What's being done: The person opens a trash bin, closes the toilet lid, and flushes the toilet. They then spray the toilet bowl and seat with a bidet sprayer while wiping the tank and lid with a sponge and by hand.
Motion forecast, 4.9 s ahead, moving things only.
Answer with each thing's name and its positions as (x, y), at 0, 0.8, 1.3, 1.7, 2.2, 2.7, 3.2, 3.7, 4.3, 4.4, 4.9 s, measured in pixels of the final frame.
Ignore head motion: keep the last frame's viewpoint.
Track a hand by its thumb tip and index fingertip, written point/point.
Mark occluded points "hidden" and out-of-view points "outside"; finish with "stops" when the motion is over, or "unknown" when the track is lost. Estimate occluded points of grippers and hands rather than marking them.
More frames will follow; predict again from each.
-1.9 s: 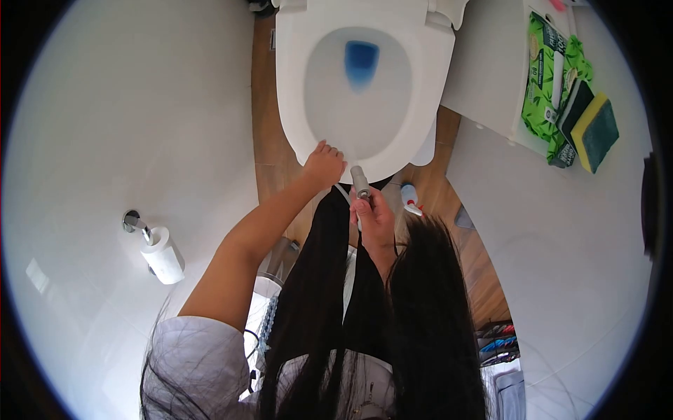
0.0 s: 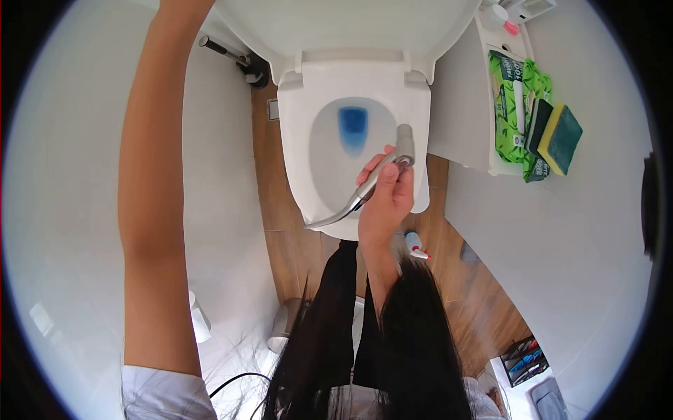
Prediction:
steel bidet sprayer: hidden (349, 276) (361, 219) (353, 196) (368, 170) (388, 67) (390, 25) outside (439, 0) stops
white toilet lid: hidden (354, 147) (356, 138) (356, 134) (355, 131) (354, 140) stops

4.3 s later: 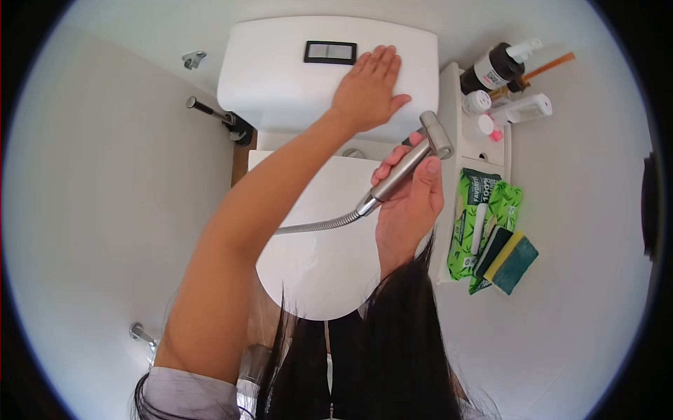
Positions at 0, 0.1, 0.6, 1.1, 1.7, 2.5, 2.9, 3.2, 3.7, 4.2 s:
steel bidet sprayer: (410, 163) (412, 159) (410, 163) (426, 189) (385, 214) (376, 228) (358, 220) (344, 229) (297, 219) (278, 230)
left hand: (408, 90)/(395, 51) (409, 91)/(398, 53) (414, 66)/(398, 34) (409, 60)/(387, 30) (370, 106)/(376, 69) (377, 104)/(379, 68) (271, 141)/(255, 119) (316, 179)/(319, 165) (251, 167)/(240, 142) (279, 120)/(269, 85)
right hand: (436, 155)/(408, 134) (440, 151)/(414, 132) (437, 153)/(411, 135) (448, 184)/(423, 165) (394, 223)/(377, 193) (387, 234)/(372, 207) (377, 210)/(359, 200) (361, 219)/(345, 211) (303, 211)/(298, 193) (276, 228)/(276, 206)

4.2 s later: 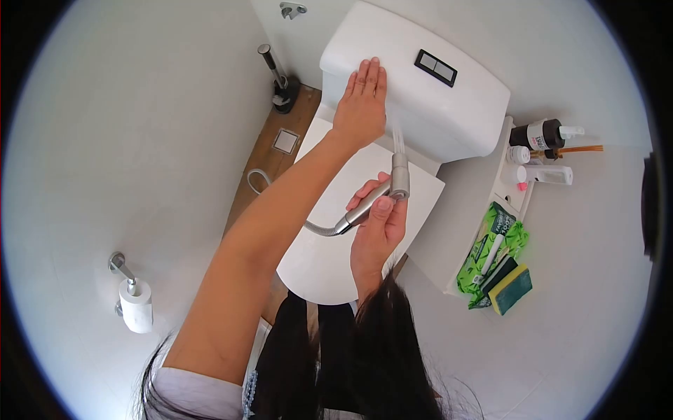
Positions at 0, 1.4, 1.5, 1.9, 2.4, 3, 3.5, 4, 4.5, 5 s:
steel bidet sprayer: (380, 194) (424, 121) (421, 123) (420, 105) (426, 138) (391, 166) (384, 178) (359, 210) (354, 222) (362, 215)
left hand: (378, 101)/(384, 68) (405, 48)/(393, 20) (409, 51)/(400, 22) (401, 34)/(383, 7) (399, 27)/(375, 4) (394, 66)/(389, 35) (363, 126)/(378, 100) (312, 77)/(320, 68) outside (334, 7)/outside
right hand: (386, 191)/(379, 173) (437, 128)/(420, 102) (433, 127)/(417, 102) (427, 105)/(417, 88) (435, 136)/(425, 118) (395, 169)/(388, 146) (391, 181)/(380, 160) (375, 215)/(373, 199) (371, 226)/(368, 213) (371, 218)/(372, 204)

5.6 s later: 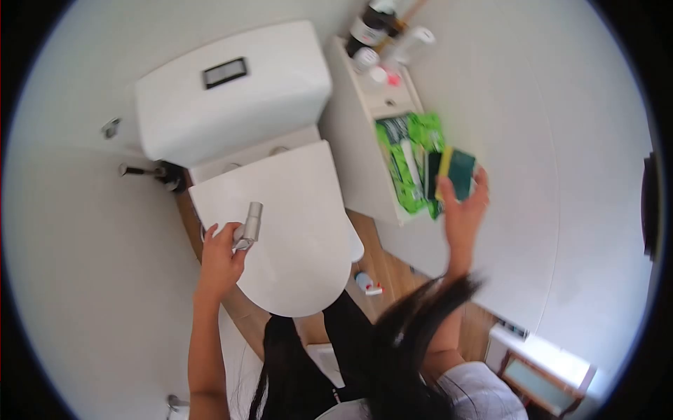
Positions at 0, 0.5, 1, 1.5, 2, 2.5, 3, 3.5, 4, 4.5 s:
steel bidet sprayer: (247, 231) (199, 237) (148, 243) (143, 240) (151, 230) (139, 219) (147, 208) (152, 195) (161, 200) (166, 195)
yellow and green sponge: (456, 173) (245, 68) (145, 91) (89, 119) (78, 127) (171, 73) (185, 58) (274, 22) (128, 102) (285, 16)
left hand: (245, 240)/(240, 223) (202, 245)/(193, 233) (150, 248)/(146, 241) (146, 244)/(142, 240) (154, 235)/(151, 231) (143, 223)/(143, 220) (147, 217)/(143, 209) (153, 204)/(150, 197) (164, 212)/(157, 197) (169, 201)/(165, 196)
right hand: (433, 183)/(471, 167) (222, 90)/(232, 42) (133, 103)/(126, 86) (90, 114)/(81, 119) (84, 122)/(78, 122) (158, 87)/(156, 63) (171, 72)/(177, 59) (260, 20)/(273, 19) (138, 92)/(137, 87) (281, 9)/(280, 2)

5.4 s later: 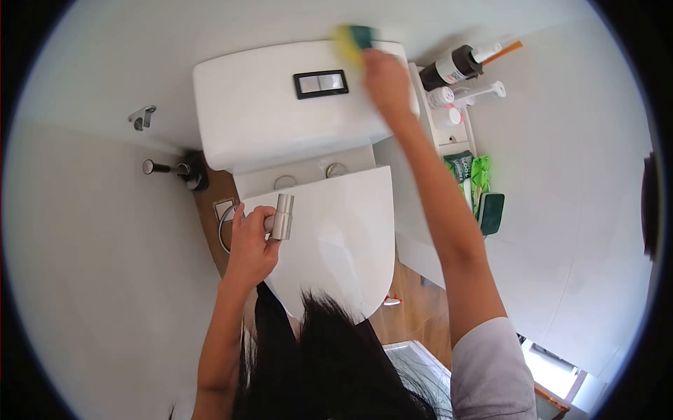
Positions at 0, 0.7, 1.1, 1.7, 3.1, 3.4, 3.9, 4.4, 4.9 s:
steel bidet sprayer: (279, 219) (266, 228) (292, 230) (313, 225) (288, 248) (279, 243) (278, 244) (281, 244) (287, 248)
yellow and green sponge: (354, 44) (411, 60) (399, 109) (426, 136) (406, 93) (419, 211) (411, 181) (418, 171) (421, 98)
left hand: (279, 225)/(271, 215) (274, 235)/(266, 223) (295, 237)/(292, 223) (311, 234)/(309, 221) (291, 254)/(282, 245) (284, 249)/(275, 240) (281, 247)/(273, 237) (280, 247)/(275, 239) (280, 258)/(283, 240)
right hand: (373, 59)/(370, 55) (427, 79)/(426, 70) (416, 135)/(417, 123) (422, 153)/(417, 153) (419, 108)/(423, 104) (435, 210)/(438, 207) (414, 186)/(412, 179) (426, 176)/(421, 167) (405, 104)/(400, 93)

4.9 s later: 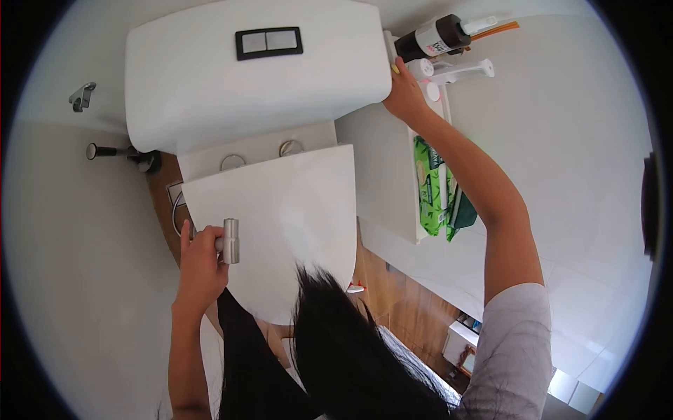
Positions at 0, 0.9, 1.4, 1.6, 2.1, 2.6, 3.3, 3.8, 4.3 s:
steel bidet sprayer: (228, 243) (161, 233) (143, 247) (149, 253) (172, 259) (150, 263) (151, 253) (149, 252) (148, 268)
yellow and green sponge: (395, 69) (278, 99) (176, 26) (146, 127) (319, 48) (308, 24) (141, 36) (350, 125) (131, 188)
left hand: (221, 255)/(222, 234) (177, 236)/(167, 230) (151, 249)/(143, 247) (159, 256)/(150, 252) (182, 265)/(172, 257) (157, 264)/(149, 262) (159, 257)/(148, 250) (155, 257)/(146, 253) (153, 271)/(145, 266)
right hand: (375, 76)/(370, 62) (304, 111)/(318, 68) (177, 56)/(188, 38) (193, 140)/(173, 115) (313, 75)/(328, 40) (311, 39)/(315, 13) (139, 63)/(154, 36) (354, 141)/(342, 123) (135, 210)/(153, 177)

